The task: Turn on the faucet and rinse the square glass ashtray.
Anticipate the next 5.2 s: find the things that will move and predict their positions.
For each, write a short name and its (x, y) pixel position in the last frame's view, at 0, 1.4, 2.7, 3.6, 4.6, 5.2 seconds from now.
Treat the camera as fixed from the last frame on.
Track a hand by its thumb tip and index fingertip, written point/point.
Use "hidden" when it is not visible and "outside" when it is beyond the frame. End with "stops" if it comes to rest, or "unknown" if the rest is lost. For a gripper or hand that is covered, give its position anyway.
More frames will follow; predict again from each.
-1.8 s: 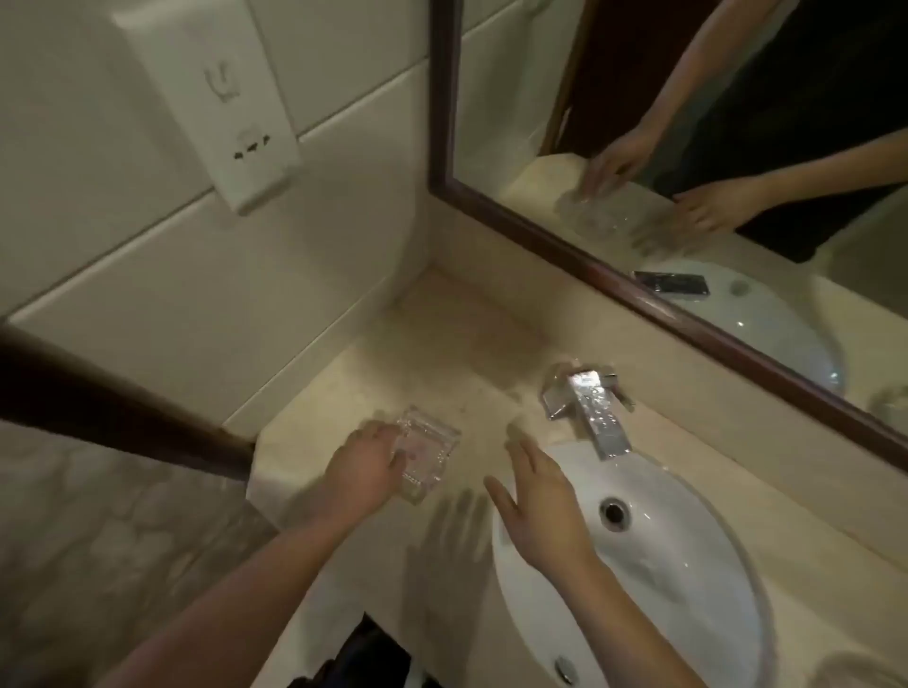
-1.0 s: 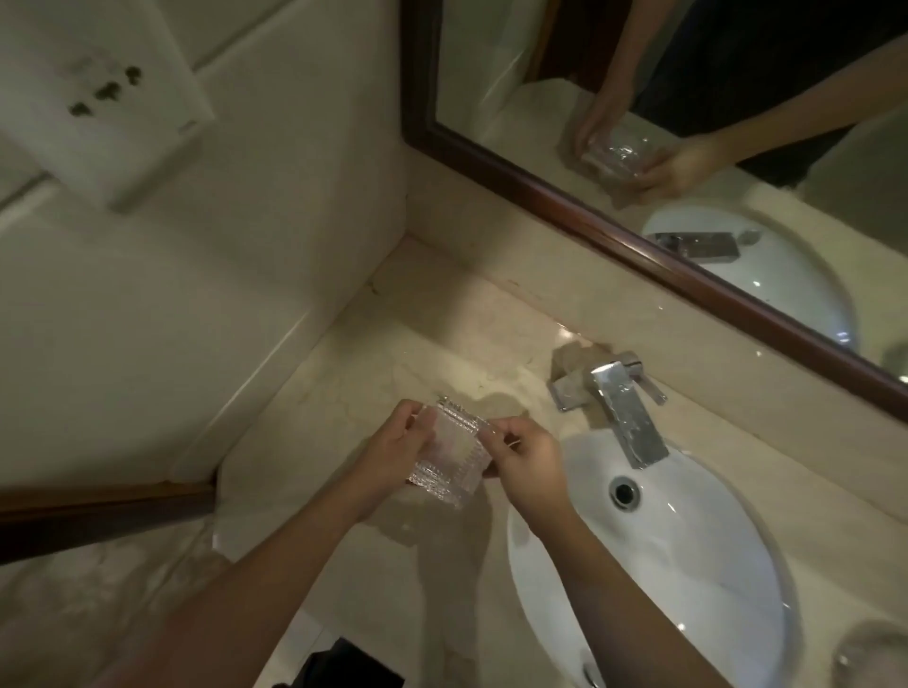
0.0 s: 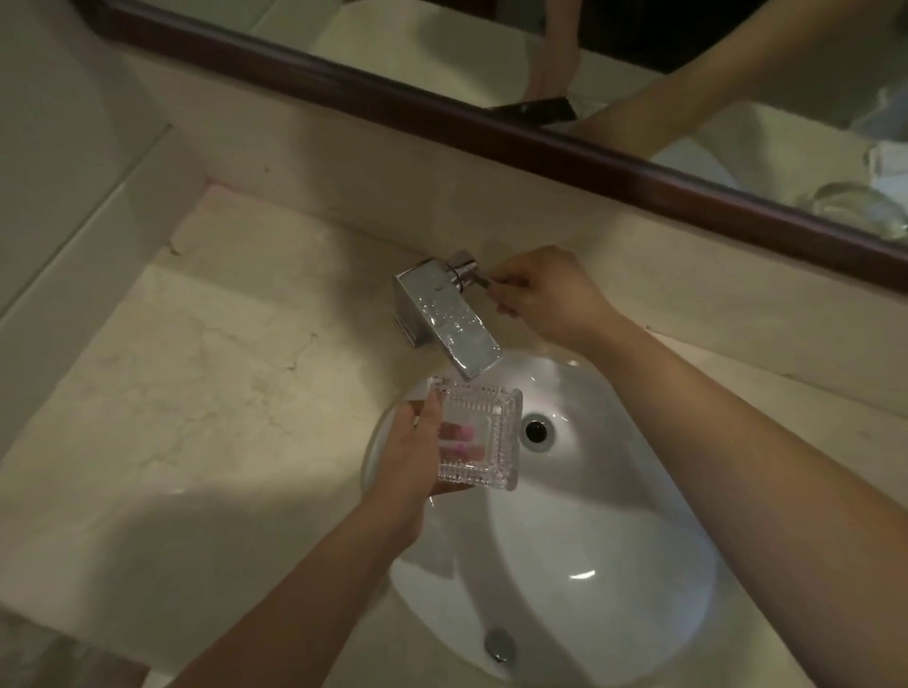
square glass ashtray: (472, 434) (488, 421) (491, 425) (497, 426) (501, 429) (514, 452)
left hand: (437, 387)/(449, 404) (460, 429)/(469, 400) (463, 413)/(475, 404) (467, 420)/(474, 399) (469, 426)/(481, 424) (488, 429)/(493, 427)
right hand: (493, 288)/(495, 300) (500, 415)/(492, 414) (503, 414)/(497, 407) (513, 410)/(515, 409) (513, 405)/(521, 396) (525, 448)/(519, 453)

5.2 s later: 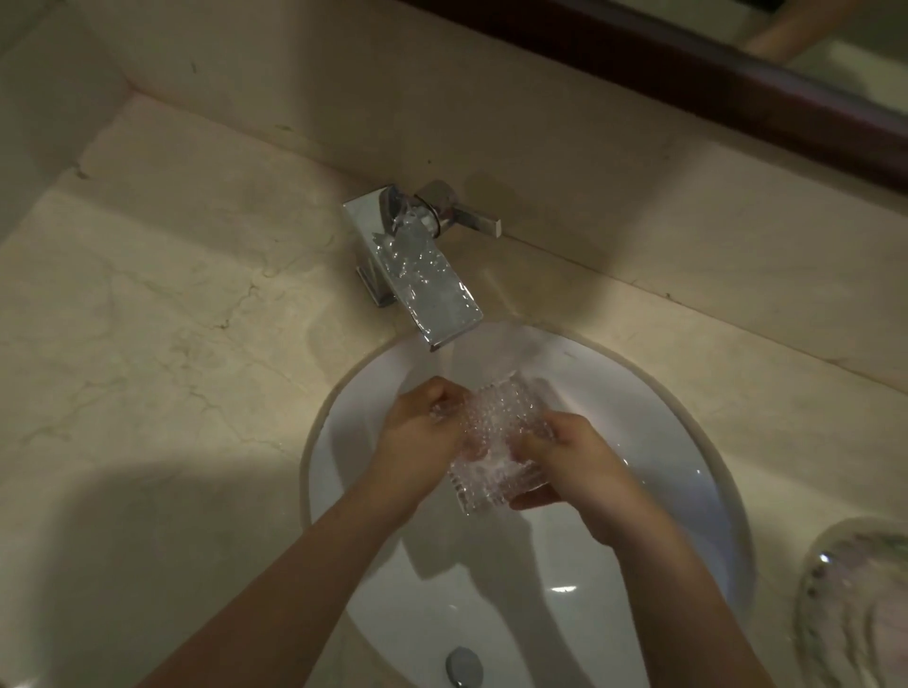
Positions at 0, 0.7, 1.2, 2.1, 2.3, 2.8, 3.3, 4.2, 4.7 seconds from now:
square glass ashtray: (497, 441) (505, 411) (493, 420) (467, 398) (453, 391) (458, 402) (461, 403) (465, 408) (473, 406)
left hand: (466, 412)/(472, 410) (409, 357)/(490, 369) (458, 368)/(484, 391) (444, 400)/(446, 380) (437, 387)/(426, 384) (435, 386)/(435, 382) (462, 390)/(442, 368) (458, 397)/(452, 385) (430, 409)/(435, 386)
right hand: (510, 436)/(502, 441) (502, 436)/(530, 399) (510, 389)/(499, 405) (460, 369)/(462, 386) (452, 409)/(445, 400) (458, 411)/(454, 391) (490, 414)/(473, 410) (496, 398)/(483, 368) (499, 391)/(509, 398)

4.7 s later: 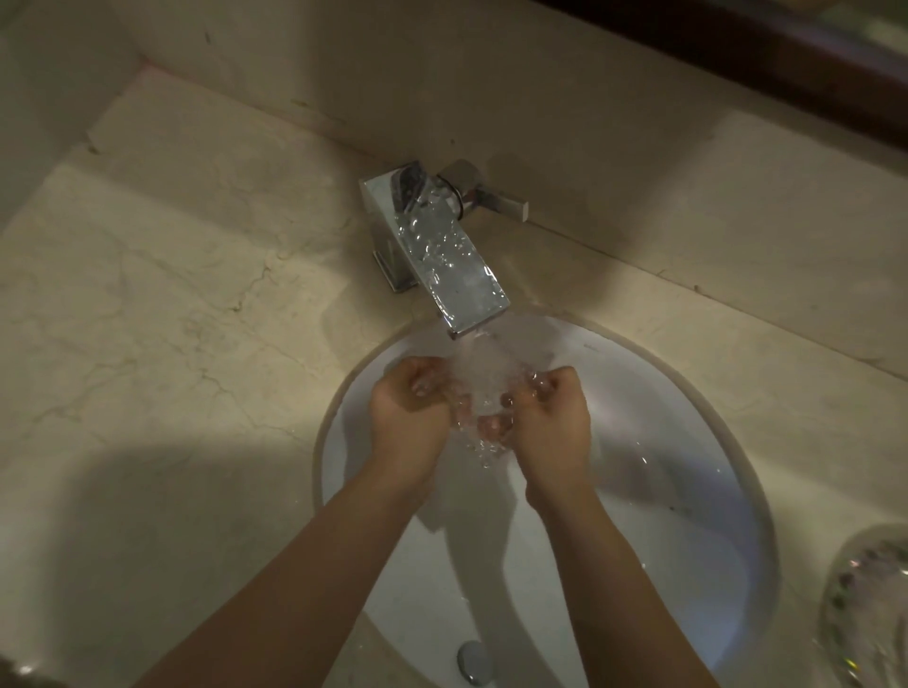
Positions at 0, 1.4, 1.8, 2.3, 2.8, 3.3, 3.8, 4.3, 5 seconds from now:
square glass ashtray: (488, 397) (489, 404) (502, 404) (493, 384) (483, 380) (500, 399) (482, 402) (481, 397) (477, 407)
left hand: (444, 399)/(450, 376) (447, 340)/(473, 361) (478, 360)/(495, 361) (487, 364)/(476, 324) (489, 356)/(461, 327) (495, 376)/(487, 360) (445, 354)/(473, 365) (487, 399)/(498, 364) (483, 390)/(484, 388)
right hand: (515, 382)/(525, 390) (545, 338)/(510, 360) (525, 379)/(511, 375) (527, 350)/(484, 352) (498, 353)/(489, 350) (538, 361)/(511, 370) (518, 347)/(494, 355) (512, 360)/(462, 367) (501, 348)/(471, 363)

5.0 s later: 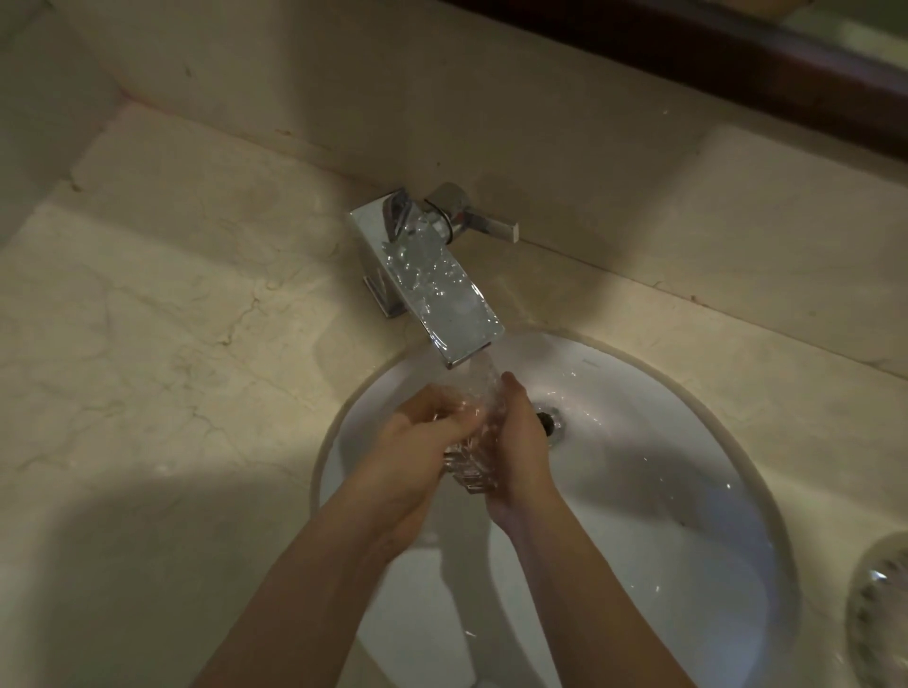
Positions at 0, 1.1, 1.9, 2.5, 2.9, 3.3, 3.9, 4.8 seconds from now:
square glass ashtray: (472, 430) (473, 415) (468, 418) (471, 413) (456, 423) (479, 421) (479, 418) (460, 415)
left hand: (477, 413)/(479, 412) (477, 399)/(489, 375) (473, 409)/(482, 390) (479, 358)/(494, 357) (472, 413)/(465, 383) (459, 404)/(438, 376) (427, 390)/(449, 397) (433, 411)/(429, 372)
right hand: (494, 368)/(465, 383) (500, 366)/(441, 387) (494, 380)/(440, 386) (489, 371)/(441, 385) (484, 376)/(437, 386) (487, 411)/(472, 407) (500, 404)/(489, 388) (504, 430)/(516, 384)

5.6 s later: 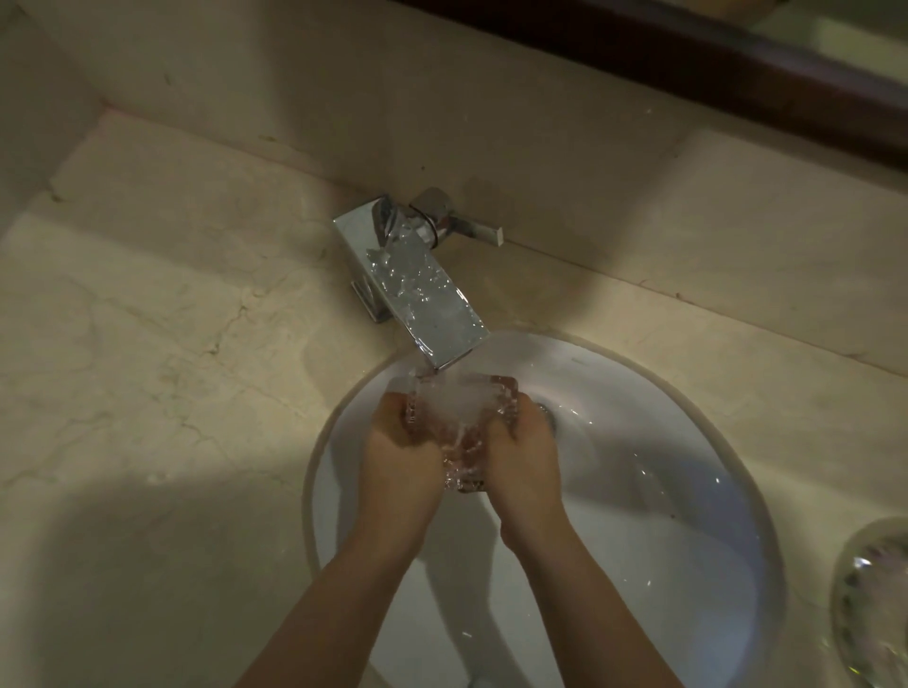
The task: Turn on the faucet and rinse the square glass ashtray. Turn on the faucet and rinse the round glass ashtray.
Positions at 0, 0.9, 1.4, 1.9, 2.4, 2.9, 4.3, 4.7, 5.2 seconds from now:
square glass ashtray: (461, 428) (453, 433) (455, 424) (453, 423) (501, 436) (543, 475) outside outside outside
chrome faucet lever: (480, 230) (470, 228) (460, 224) (477, 233) stops
left hand: (433, 426)/(444, 402) (422, 446)/(426, 424) (420, 435)/(429, 415) (419, 426)/(429, 409) (494, 453)/(491, 429) (496, 470)/(486, 420) (720, 591)/(728, 603) (710, 601)/(730, 603) (727, 612)/(752, 617)
right hand: (490, 411)/(471, 396) (488, 209)/(493, 197) (474, 226)/(467, 217) (508, 356)/(519, 322) (529, 441)/(525, 436) (575, 460)/(565, 451) outside outside outside

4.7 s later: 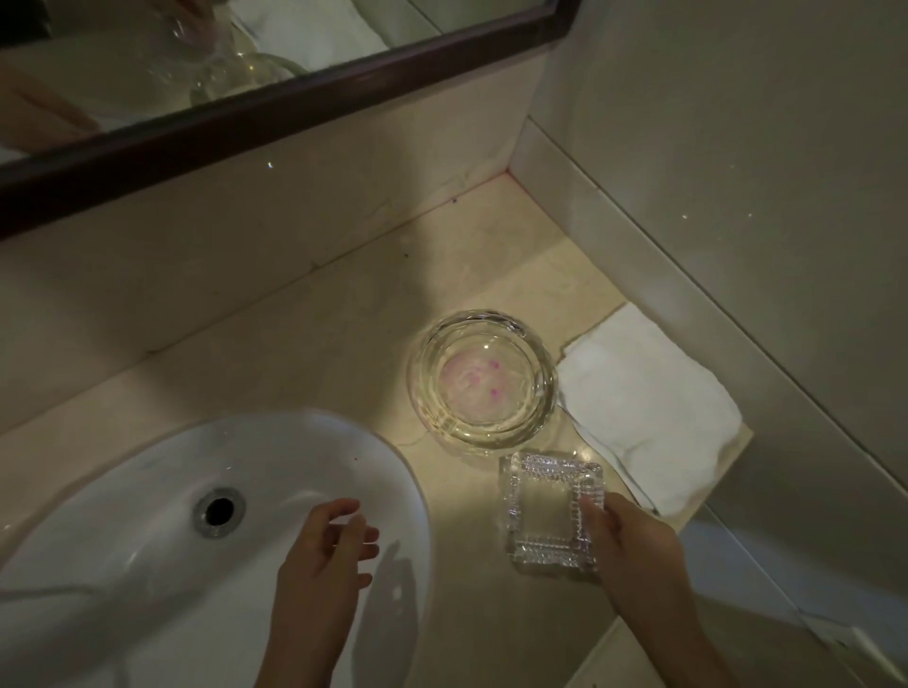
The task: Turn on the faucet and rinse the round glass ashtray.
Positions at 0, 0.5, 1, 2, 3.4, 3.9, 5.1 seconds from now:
round glass ashtray: (482, 380) (482, 380) (488, 383) (389, 445) (131, 616) (144, 593) (166, 569)
left hand: (355, 520)/(365, 507) (364, 516)/(375, 502) (354, 518)/(364, 502) (345, 459)/(347, 482) outside (44, 679)/outside (63, 632)/(17, 645)
right hand: (587, 506)/(608, 543) (601, 436)/(603, 463) (512, 365)/(531, 370) (416, 411)/(443, 412) (87, 613)/(94, 588) (68, 569)/(137, 555) (141, 572)/(143, 538)

